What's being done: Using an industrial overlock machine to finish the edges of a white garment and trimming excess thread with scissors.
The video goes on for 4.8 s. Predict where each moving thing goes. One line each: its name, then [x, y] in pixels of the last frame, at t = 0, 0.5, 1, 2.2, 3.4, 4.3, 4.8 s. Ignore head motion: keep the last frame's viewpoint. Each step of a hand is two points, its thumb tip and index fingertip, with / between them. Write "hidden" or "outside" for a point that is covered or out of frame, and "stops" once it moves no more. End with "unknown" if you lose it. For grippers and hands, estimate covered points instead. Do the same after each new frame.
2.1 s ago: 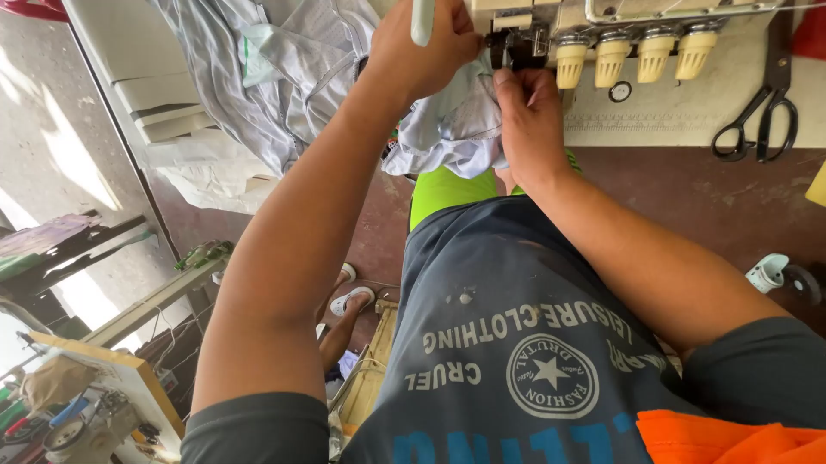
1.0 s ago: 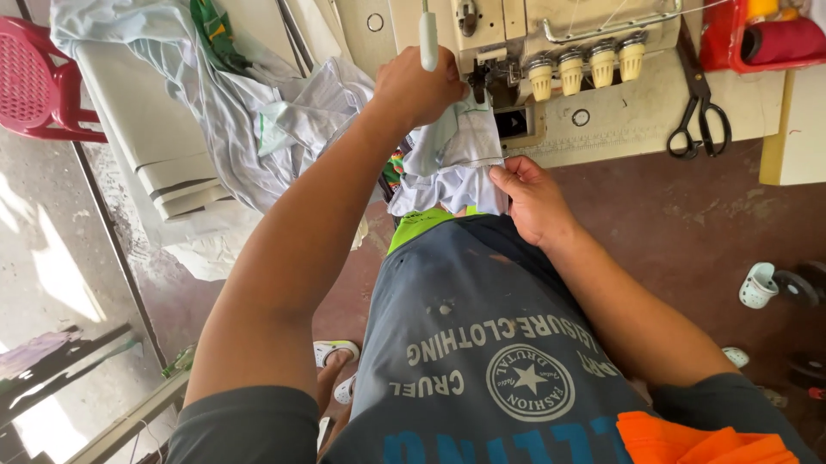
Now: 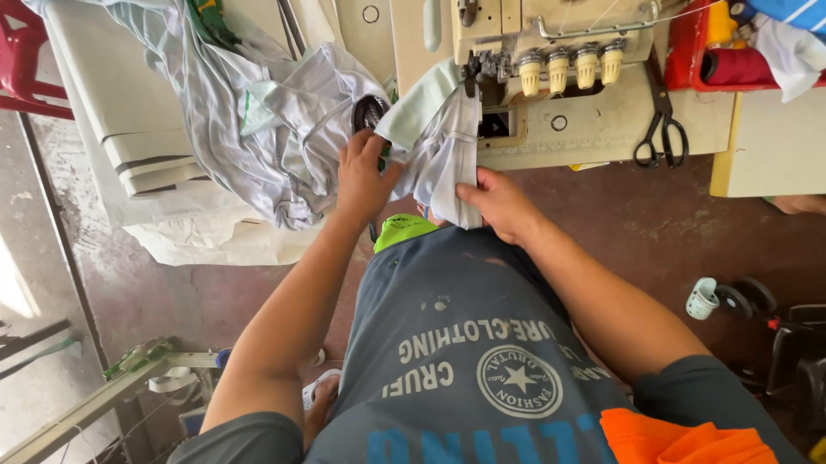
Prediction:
white inside-out jersey with green print: [426, 144] [392, 140] [399, 148] [375, 135] [362, 131] stops
left hand: [397, 165]/[385, 145] [319, 59]/[325, 65] [455, 179]/[450, 185] [456, 147]/[463, 132] [454, 110]/[451, 110] [460, 124]/[468, 125] [461, 125]/[470, 118]
right hand: [454, 188]/[455, 182] [468, 175]/[462, 179] [465, 185]/[464, 186] [473, 165]/[468, 173] [474, 176]/[472, 179] [475, 160]/[477, 164] [477, 163]/[478, 163]

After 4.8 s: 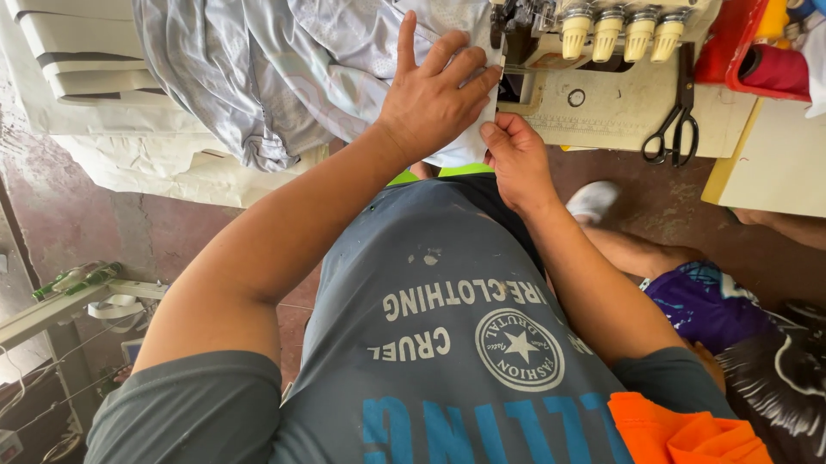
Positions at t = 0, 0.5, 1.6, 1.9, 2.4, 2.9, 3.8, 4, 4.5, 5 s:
white inside-out jersey with green print: [368, 67] [363, 56] [362, 50] [357, 54] [407, 60] [402, 83] [388, 169] [371, 164] [382, 160] [391, 160]
left hand: [479, 79]/[493, 71] [481, 62]/[493, 55] [486, 76]/[481, 44] [484, 64]/[477, 29] [407, 79]/[385, 25] unknown
right hand: [486, 127]/[486, 127] [486, 102]/[487, 104] [490, 111]/[489, 109] [491, 95]/[492, 97] [474, 112]/[473, 118] [469, 143]/[472, 150] [452, 120]/[480, 139] [450, 139]/[479, 150] [478, 170]/[487, 152] [406, 222]/[411, 220]

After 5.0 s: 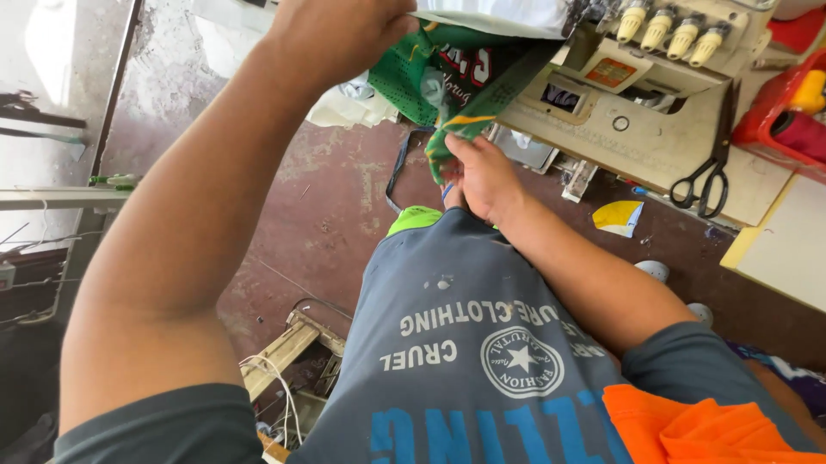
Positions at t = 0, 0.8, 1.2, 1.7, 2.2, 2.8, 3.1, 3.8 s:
white inside-out jersey with green print: [452, 58] [459, 78] [467, 90] [476, 77] [481, 69] [484, 57] [485, 45] [486, 72]
left hand: [406, 30]/[394, 32] [430, 164]/[437, 150] [452, 182]/[445, 173] [515, 111]/[501, 125] [509, 112]/[490, 127] [510, 114]/[496, 129] [512, 106]/[500, 109] [539, 14]/outside
right hand: [441, 133]/[445, 138] [474, 121]/[458, 122] [474, 147]/[470, 163] [495, 164]/[493, 174] [498, 173]/[497, 182] [496, 174]/[494, 178] [494, 175]/[492, 181] [487, 175]/[483, 181]

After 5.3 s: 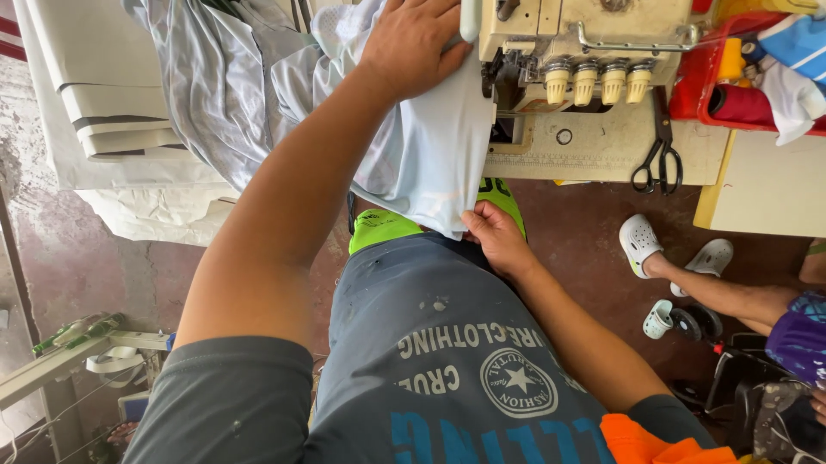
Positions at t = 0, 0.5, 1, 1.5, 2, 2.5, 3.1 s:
white inside-out jersey with green print: [426, 129] [422, 109] [421, 110] [414, 119] [421, 111] [399, 96] [395, 108]
right hand: [465, 214]/[466, 221] [469, 175]/[468, 180] [481, 141]/[479, 145] [477, 153]/[474, 153] [484, 136]/[480, 142] [487, 122]/[481, 134] [472, 127]/[466, 133]

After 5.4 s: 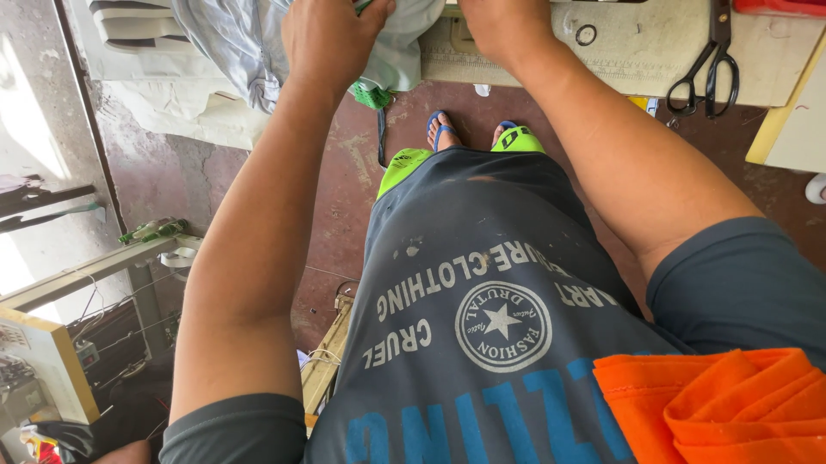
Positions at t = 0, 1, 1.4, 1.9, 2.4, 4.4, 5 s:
white inside-out jersey with green print: [391, 39] [396, 38] [391, 26] [396, 35] [398, 30] [430, 46] [369, 15]
left hand: [386, 3]/[358, 4] outside/[352, 18] [440, 60]/[423, 84] [451, 75]/[455, 83] [443, 75]/[440, 76] unknown
right hand: [494, 13]/[487, 22] [493, 5]/[487, 21] [459, 36]/[456, 59] [461, 43]/[469, 62] [458, 52]/[461, 56] [472, 71]/[470, 78] [462, 77]/[466, 84]

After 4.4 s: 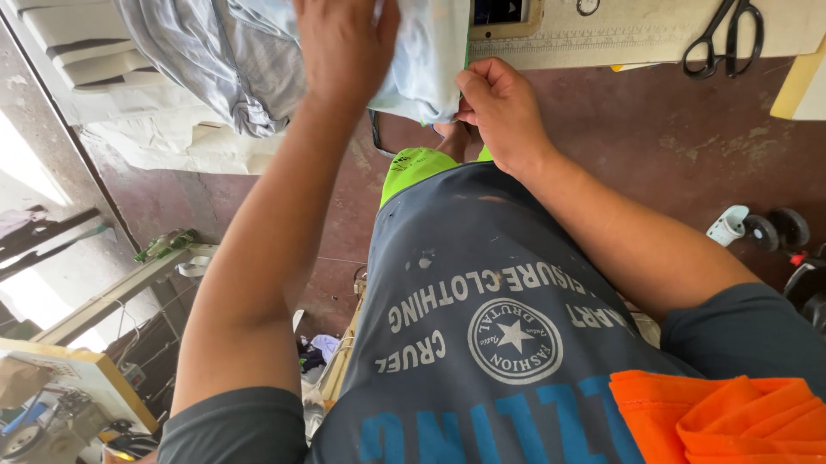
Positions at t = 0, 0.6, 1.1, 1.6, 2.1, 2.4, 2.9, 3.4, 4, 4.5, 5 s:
white inside-out jersey with green print: [413, 58] [341, 37] [328, 21] [330, 22] [328, 21] [322, 19] [322, 16] [320, 13] [320, 11] [312, 16] [314, 18]
right hand: [463, 78]/[462, 86] [453, 84]/[458, 91] [446, 90]/[450, 101] [454, 91]/[455, 98] [453, 92]/[459, 103] [450, 94]/[454, 104] [438, 97]/[444, 109] [437, 95]/[440, 106] [443, 94]/[438, 111] [448, 104]/[451, 113] [446, 106]/[453, 117]

